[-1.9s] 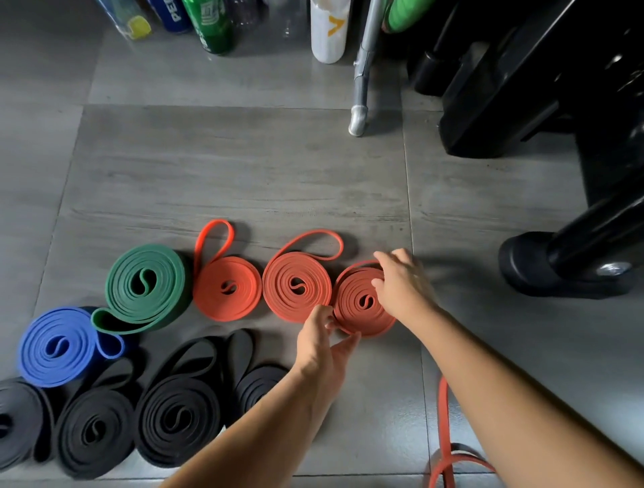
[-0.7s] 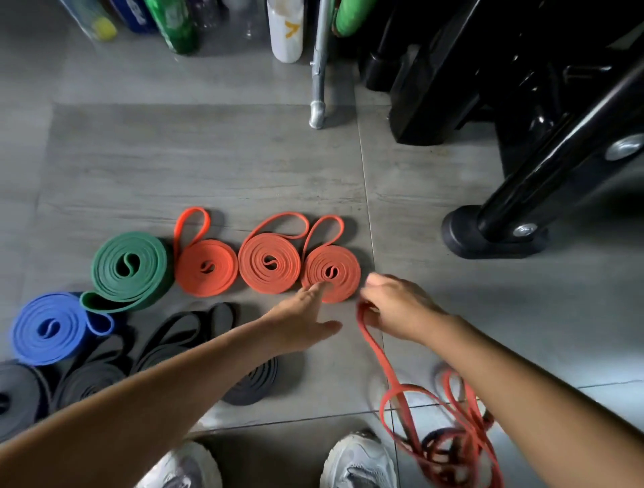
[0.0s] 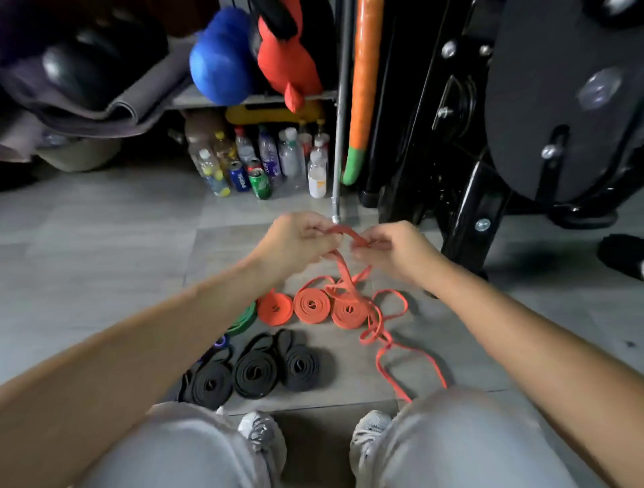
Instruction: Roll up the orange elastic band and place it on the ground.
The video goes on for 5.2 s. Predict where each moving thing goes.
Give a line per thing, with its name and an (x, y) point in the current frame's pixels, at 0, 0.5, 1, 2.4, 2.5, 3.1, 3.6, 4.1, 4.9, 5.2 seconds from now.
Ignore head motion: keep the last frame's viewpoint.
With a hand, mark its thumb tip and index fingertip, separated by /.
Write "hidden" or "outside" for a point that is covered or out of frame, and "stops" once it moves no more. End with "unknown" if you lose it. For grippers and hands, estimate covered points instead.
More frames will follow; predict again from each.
long orange elastic band: (367, 307) (262, 407) hidden outside hidden outside outside outside hidden outside
left hand: (341, 240)/(342, 238) (219, 41)/(244, 28) (220, 273)/(237, 258) outside outside outside outside/(319, 481) outside/(290, 482) outside outside
right hand: (348, 257)/(351, 256) (297, 185)/(287, 176) (261, 312)/(239, 276) outside outside outside outside outside outside outside

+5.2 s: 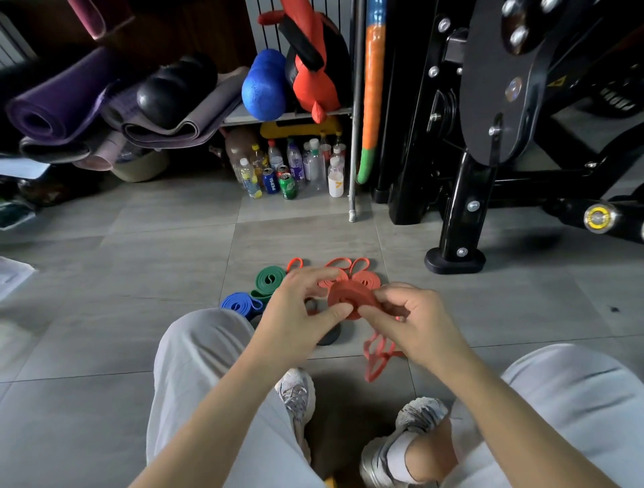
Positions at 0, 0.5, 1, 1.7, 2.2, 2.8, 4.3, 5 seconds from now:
long orange elastic band: (352, 300) (348, 286) (353, 303) (349, 264) (351, 283) (340, 273) (349, 276) (341, 259)
left hand: (351, 304)/(355, 275) (337, 285)/(348, 269) (353, 304)/(367, 277) (335, 269)/(348, 257) (352, 281)/(359, 273) (326, 274)/(341, 264) (346, 277)/(338, 249) (333, 255)/(340, 236)
right hand: (358, 308)/(355, 306) (355, 309)/(353, 295) (361, 308)/(353, 302) (367, 279)/(359, 267) (355, 295)/(352, 283) (354, 287)/(353, 276) (361, 285)/(355, 270) (362, 282)/(357, 266)

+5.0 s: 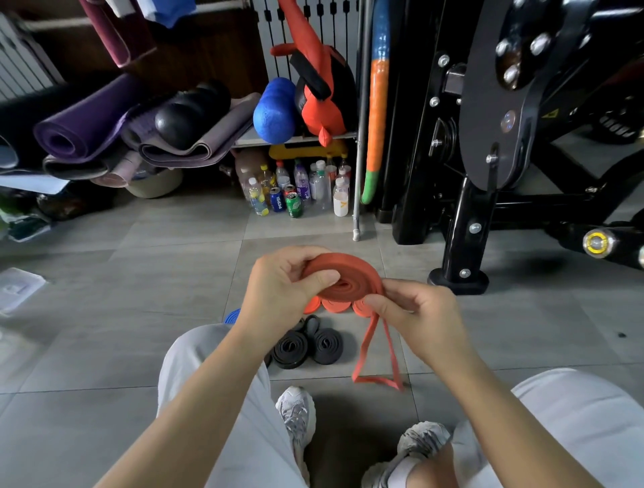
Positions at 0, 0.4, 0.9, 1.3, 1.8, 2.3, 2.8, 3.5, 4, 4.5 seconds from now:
long orange elastic band: (342, 279) (351, 282) (355, 305) (349, 289) (354, 300) (348, 277) (351, 297) (350, 293) (358, 304) (345, 295)
left hand: (334, 275)/(341, 258) (337, 281)/(337, 270) (364, 288)/(368, 289) (342, 263)/(349, 260) (357, 300)/(364, 271) (340, 266)/(349, 253) (351, 283)/(353, 247) (338, 271)/(345, 260) (364, 290)/(366, 277) (344, 275)/(352, 270)
right hand: (362, 301)/(358, 286) (368, 302)/(365, 286) (361, 316)/(358, 300) (363, 306)/(362, 296) (360, 309)/(354, 303) (371, 297)/(371, 290) (368, 307)/(361, 295) (376, 308)/(377, 290) (369, 310)/(365, 299) (367, 318)/(374, 315)

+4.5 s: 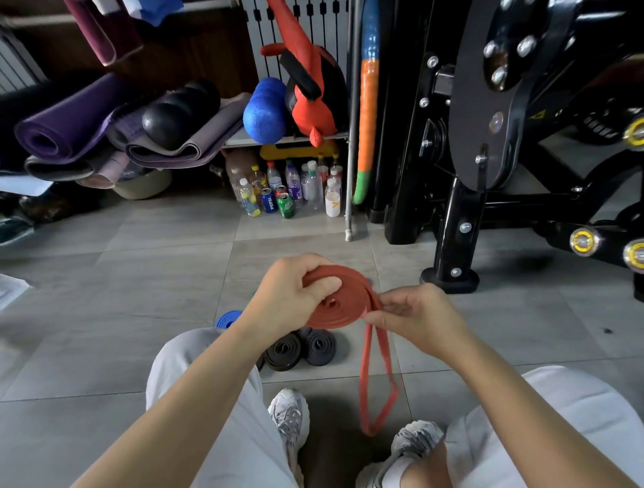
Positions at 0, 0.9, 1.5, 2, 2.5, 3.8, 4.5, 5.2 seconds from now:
long orange elastic band: (337, 297) (326, 266) (325, 260) (336, 283) (346, 286) (264, 249) (319, 269) (346, 293)
left hand: (336, 276)/(344, 271) (309, 249)/(317, 239) (302, 243)/(313, 232) (345, 279)/(320, 225) (343, 278)/(348, 260) (254, 239)/(243, 227) (314, 261)/(306, 243) (345, 286)/(341, 242)
right hand: (360, 319)/(367, 316) (359, 296)/(355, 283) (356, 283)/(355, 276) (358, 285)/(359, 279) (364, 304)/(360, 290) (377, 328)/(383, 320) (360, 282)/(366, 254) (357, 294)/(350, 281)

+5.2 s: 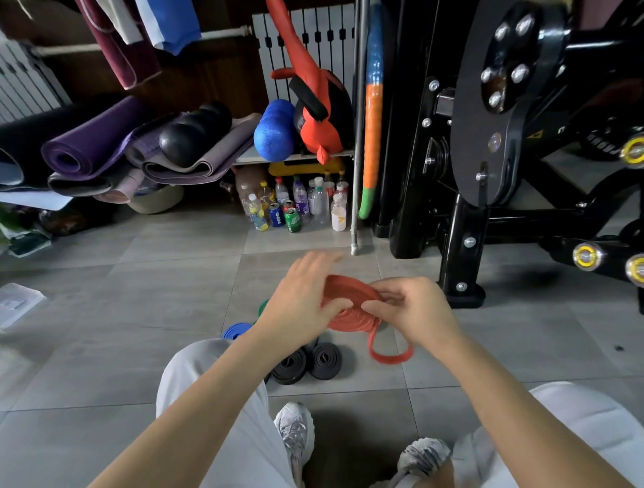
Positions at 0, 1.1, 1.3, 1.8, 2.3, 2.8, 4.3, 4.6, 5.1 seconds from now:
long orange elastic band: (350, 304) (346, 282) (343, 282) (345, 283) (354, 294) (360, 263) (368, 320) (364, 318) (365, 315)
left hand: (349, 297)/(346, 255) (327, 266)/(329, 262) (323, 268)/(326, 266) (325, 276)/(328, 274) (336, 293)/(340, 288) (342, 262)/(344, 254) (359, 323)/(361, 325) (360, 321)/(358, 322) (363, 314)/(362, 319)
right hand: (361, 305)/(354, 292) (389, 278)/(390, 274) (389, 284)/(387, 263) (359, 284)/(383, 264) (357, 291)/(382, 275) (360, 263)/(377, 252) (369, 318)/(375, 307) (365, 313)/(365, 302) (364, 311)/(363, 302)

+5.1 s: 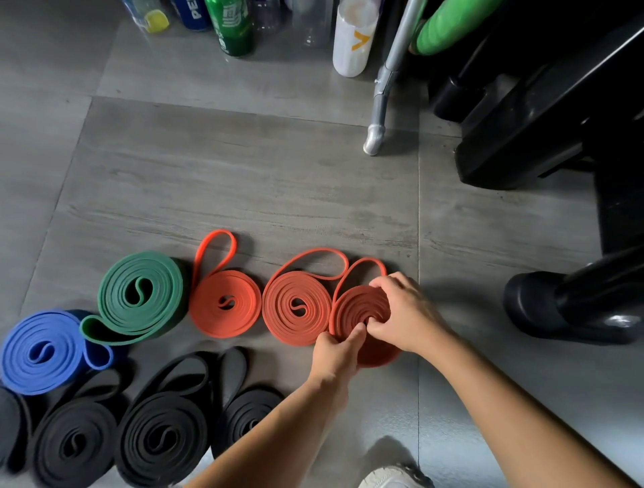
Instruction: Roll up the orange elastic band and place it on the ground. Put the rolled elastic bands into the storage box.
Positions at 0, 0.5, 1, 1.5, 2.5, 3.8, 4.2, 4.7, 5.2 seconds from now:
long orange elastic band: (366, 324) (362, 338) (317, 336) (302, 311) (301, 305) (256, 311) (254, 322) (108, 394) hidden
rolled orange elastic band: hidden (364, 314) (319, 318) (299, 302) (298, 298) (256, 295) (257, 307) (157, 325) hidden
rolled orange elastic band: (297, 307) (297, 307) (297, 307) (289, 292) (288, 293) (242, 282) (246, 298) (74, 265) hidden
rolled bright orange elastic band: (225, 303) (225, 303) (225, 303) (225, 303) (225, 303) (236, 273) (247, 285) (101, 232) hidden
left hand: (362, 323)/(356, 325) (365, 325)/(345, 322) (317, 325)/(309, 317) (294, 302)/(298, 311) (281, 309)/(287, 317) (258, 305)/(225, 287) (258, 341)/(246, 269) (70, 430)/(83, 223) unknown
right hand: (366, 318)/(369, 286) (366, 337)/(381, 252) (316, 352)/(319, 295) (302, 320)/(293, 272) (291, 314)/(305, 264) (257, 318)/(262, 275) (250, 354)/(220, 251) (131, 411)/(194, 242) unknown

